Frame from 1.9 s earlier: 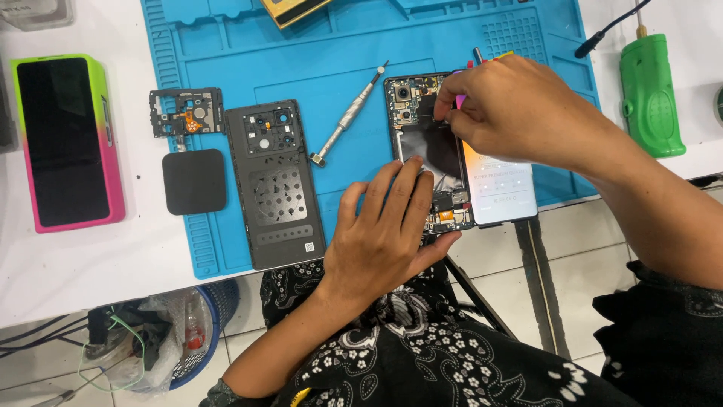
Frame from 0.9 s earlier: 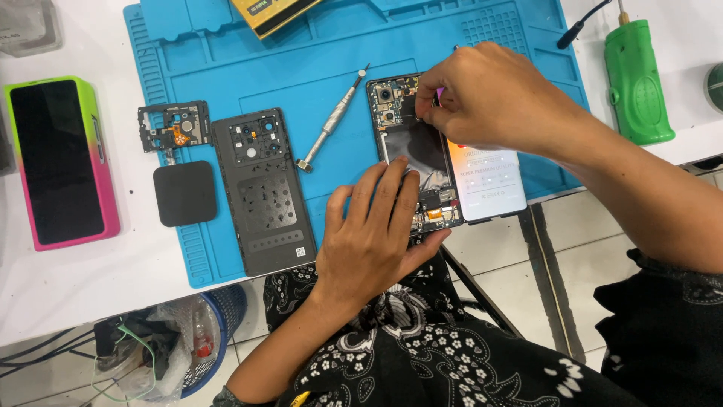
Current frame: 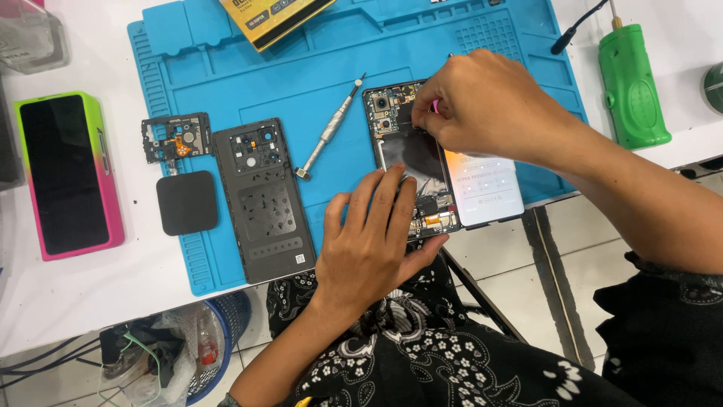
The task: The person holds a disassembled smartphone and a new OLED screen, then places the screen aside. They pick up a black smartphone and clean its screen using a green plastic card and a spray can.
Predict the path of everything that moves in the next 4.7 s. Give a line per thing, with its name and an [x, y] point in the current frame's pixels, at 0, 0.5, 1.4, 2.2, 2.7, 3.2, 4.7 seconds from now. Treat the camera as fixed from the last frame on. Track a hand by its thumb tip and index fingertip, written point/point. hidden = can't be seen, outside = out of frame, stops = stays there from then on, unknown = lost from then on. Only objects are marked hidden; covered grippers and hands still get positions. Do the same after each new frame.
right hand: [440, 115]/[427, 132] [432, 116]/[430, 128] [458, 218]/[472, 229] [489, 224]/[481, 249] [476, 220]/[474, 227] [465, 226]/[470, 220] [480, 236]/[474, 189]

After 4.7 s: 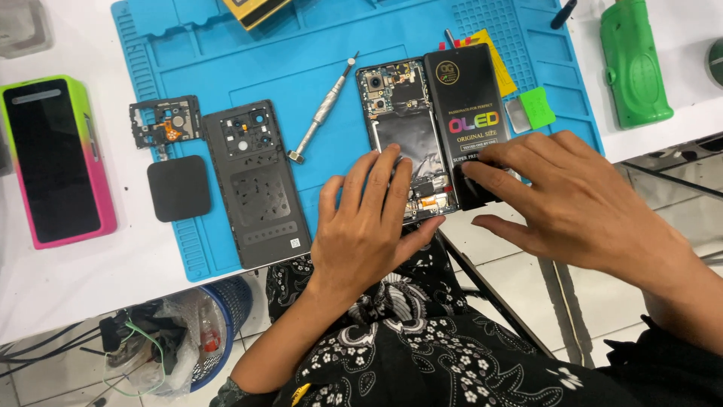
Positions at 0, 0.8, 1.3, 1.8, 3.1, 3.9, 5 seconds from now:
OLED replacement screen: [470, 122] [472, 116] [469, 119] [475, 113] outside outside outside
left hand: [445, 212]/[404, 161] [448, 213]/[406, 162] [448, 212]/[406, 163] [447, 214]/[405, 163] [443, 225]/[403, 168] [438, 225]/[400, 169] [444, 213]/[402, 162]
right hand: [476, 217]/[470, 169] [468, 215]/[475, 164] [464, 73]/[473, 31] [474, 58]/[490, 31] outside [294, 3]/[313, 11] [472, 174]/[457, 164]

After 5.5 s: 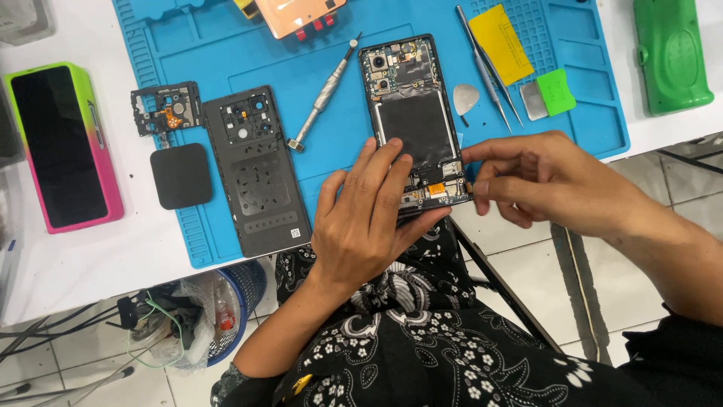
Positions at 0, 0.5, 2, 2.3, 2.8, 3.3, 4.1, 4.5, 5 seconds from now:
black smartphone with open back: [415, 124] [416, 120] [448, 69] [415, 86] [412, 188] [313, 114] [357, 117] [361, 120] [361, 123]
green pry card with metal blade: [548, 95] [548, 95] [548, 95] [548, 95] [548, 95] [548, 95] [559, 97] [499, 157] [470, 176]
left hand: [451, 208]/[407, 159] [454, 207]/[397, 147] [413, 168]/[399, 136] [375, 161]/[357, 134] [408, 221]/[345, 105] [332, 155]/[327, 170] [365, 120]/[358, 101] [368, 129]/[358, 105] [373, 136]/[365, 113]
right hand: [477, 189]/[451, 164] [472, 203]/[459, 105] [517, 43]/[524, 101] [571, 82]/[558, 71] [441, 205]/[466, 183] [414, 189]/[399, 145] [538, 128]/[583, 71] [467, 166]/[480, 155] [444, 172]/[454, 186]

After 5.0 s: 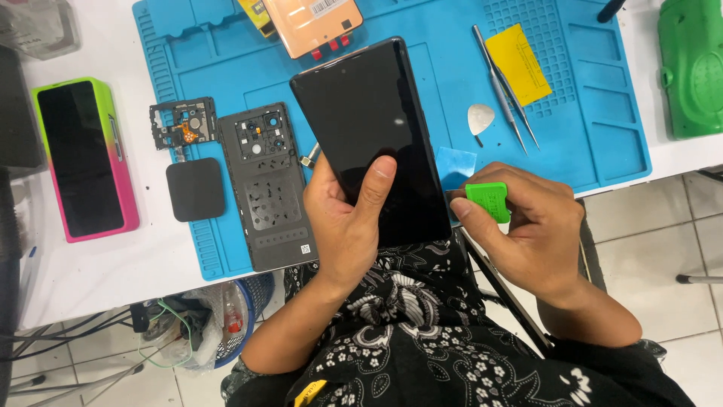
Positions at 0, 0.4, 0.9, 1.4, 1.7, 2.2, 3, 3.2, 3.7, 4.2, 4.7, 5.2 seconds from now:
black smartphone with open back: [373, 145] [373, 147] [378, 147] [381, 157] [380, 163] [370, 157] [382, 155] [361, 145] [389, 160] [403, 163] [384, 163] [369, 154]
green pry card with metal blade: [482, 201] [477, 202] [476, 181] [478, 128] [478, 119] [482, 187] [485, 171] [471, 193] [489, 175] [504, 185] [529, 177] [483, 203]
left hand: [385, 162]/[377, 136] [387, 162]/[376, 142] [396, 168]/[387, 159] [402, 180]/[390, 158] [401, 181]/[388, 170] [391, 178]/[374, 183] [400, 171]/[384, 182] [377, 152]/[374, 163] [398, 171]/[392, 184] [411, 176]/[402, 192] [397, 177]/[376, 199] [385, 169]/[370, 181]
right hand: [456, 197]/[465, 211] [451, 194]/[473, 220] [450, 175]/[458, 187] [447, 124]/[450, 135] [441, 117]/[445, 128] [448, 192]/[451, 199] [451, 175]/[448, 176] [440, 186]/[451, 213] [458, 165]/[468, 198] [469, 172]/[476, 206] [504, 182]/[495, 191] [455, 205]/[457, 211]

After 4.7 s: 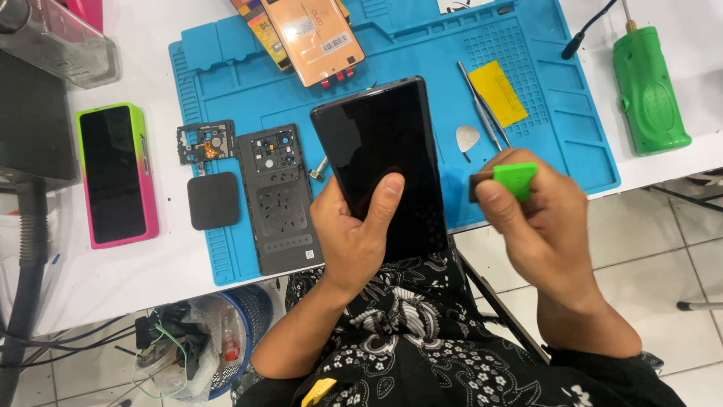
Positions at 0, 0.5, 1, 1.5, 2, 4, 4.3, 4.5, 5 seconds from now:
black smartphone with open back: [383, 170] [370, 162] [360, 160] [376, 166] [370, 164] [411, 179] [413, 175] [407, 161] [396, 158]
green pry card with metal blade: [507, 182] [469, 206] [459, 207] [466, 182] [462, 211] [484, 221] [491, 208] [488, 192] [477, 185]
green spray can: hidden hidden hidden hidden hidden outside outside outside [701, 302]
left hand: [395, 181]/[377, 202] [384, 174]/[371, 186] [374, 172]/[367, 185] [392, 174]/[384, 186] [380, 173]/[377, 185] [405, 162]/[416, 148] [402, 154]/[412, 153] [395, 145]/[407, 153] [385, 143]/[390, 165]
right hand: [486, 184]/[479, 194] [445, 206]/[448, 213] [435, 209]/[454, 220] [444, 178]/[452, 201] [436, 209]/[450, 228] outside unknown

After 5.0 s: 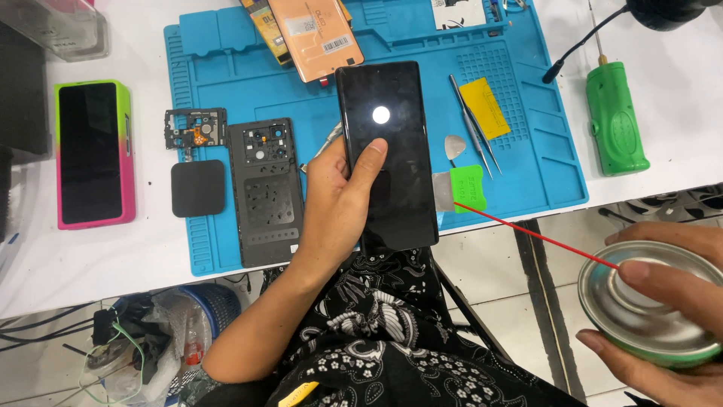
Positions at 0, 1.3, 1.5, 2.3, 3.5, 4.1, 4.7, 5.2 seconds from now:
black smartphone with open back: [387, 157] [392, 159] [392, 159] [385, 155] [365, 163] [371, 167] [379, 170] [368, 165]
green pry card with metal blade: [462, 189] [463, 190] [463, 188] [460, 188] [451, 177] [448, 155] [452, 124] [449, 152]
green spray can: [653, 303] hidden hidden [673, 135] stops
left hand: [379, 142]/[381, 164] [377, 140]/[385, 149] [383, 133]/[391, 144] [383, 142]/[385, 142] [373, 170]/[364, 167] [383, 177]/[374, 164] [394, 184]/[384, 174] [382, 180]/[370, 185]

